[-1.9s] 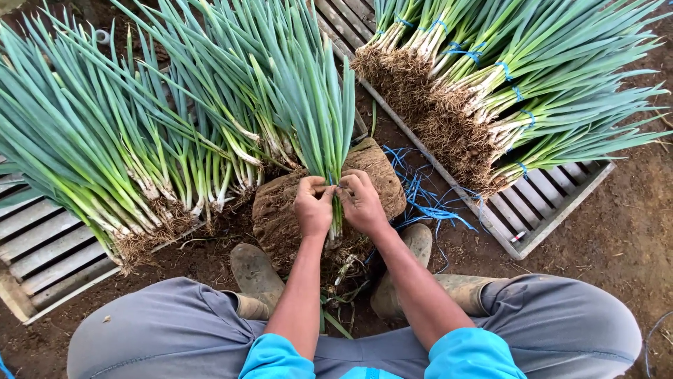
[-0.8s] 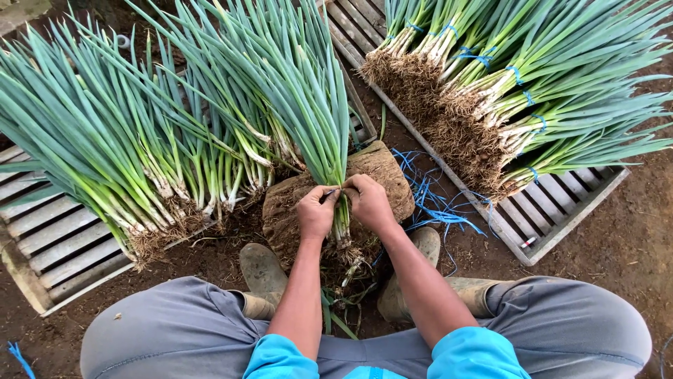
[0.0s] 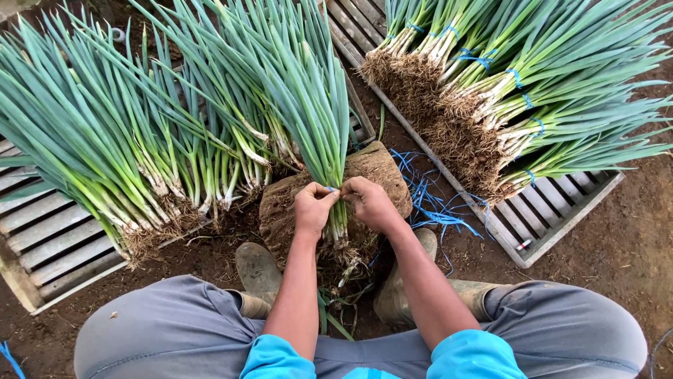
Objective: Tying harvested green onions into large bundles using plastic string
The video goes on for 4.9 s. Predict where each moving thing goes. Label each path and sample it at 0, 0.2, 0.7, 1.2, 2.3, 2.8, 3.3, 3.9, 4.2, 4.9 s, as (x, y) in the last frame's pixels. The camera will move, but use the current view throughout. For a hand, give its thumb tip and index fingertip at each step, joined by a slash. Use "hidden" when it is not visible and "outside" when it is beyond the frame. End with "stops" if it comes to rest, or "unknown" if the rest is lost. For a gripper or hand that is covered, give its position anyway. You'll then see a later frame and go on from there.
left hand: (339, 192)/(335, 191) (337, 195)/(334, 193) (324, 189)/(327, 198) (319, 192)/(327, 200) (333, 190)/(329, 192) (326, 190)/(322, 192) (319, 195)/(318, 196) (321, 194)/(318, 191) (320, 193)/(320, 192) (333, 193)/(332, 190)
right hand: (345, 195)/(346, 195) (343, 197)/(343, 195) (335, 188)/(323, 185) (333, 195)/(335, 191) (332, 185)/(332, 182) (338, 184)/(336, 184) (348, 184)/(343, 186) (342, 188)/(340, 190) (342, 186)/(337, 186) (334, 191)/(332, 189)

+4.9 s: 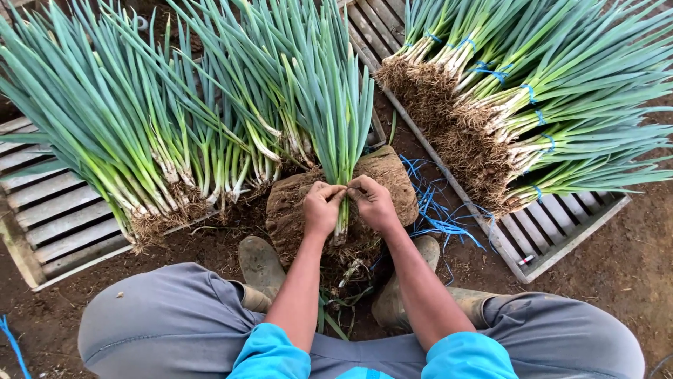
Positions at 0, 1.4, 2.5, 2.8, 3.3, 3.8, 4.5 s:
left hand: (345, 193)/(344, 190) (339, 191)/(339, 188) (338, 197)/(337, 193) (338, 196)/(337, 192) (339, 197)/(337, 194) (332, 196)/(330, 195) (327, 176)/(330, 179)
right hand: (348, 190)/(346, 188) (345, 189)/(345, 188) (346, 193)/(341, 191) (343, 193)/(341, 189) (346, 192)/(344, 191) (350, 195)/(348, 192) (337, 195)/(357, 167)

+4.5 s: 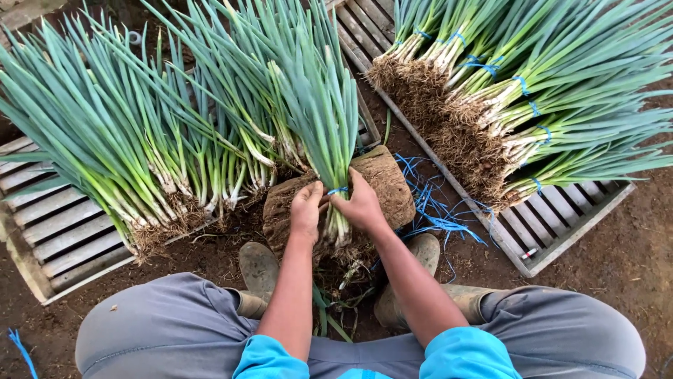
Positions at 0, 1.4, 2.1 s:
bunch of green onions: (328, 142) (478, 22) (464, 28)
blue plastic string: (338, 191) (467, 38) (447, 50)
left hand: (319, 181)/(323, 184) (347, 162)/(342, 119) (261, 227)/(261, 186)
right hand: (329, 200)/(348, 170) (461, 46)/(501, 25) (453, 74)/(445, 50)

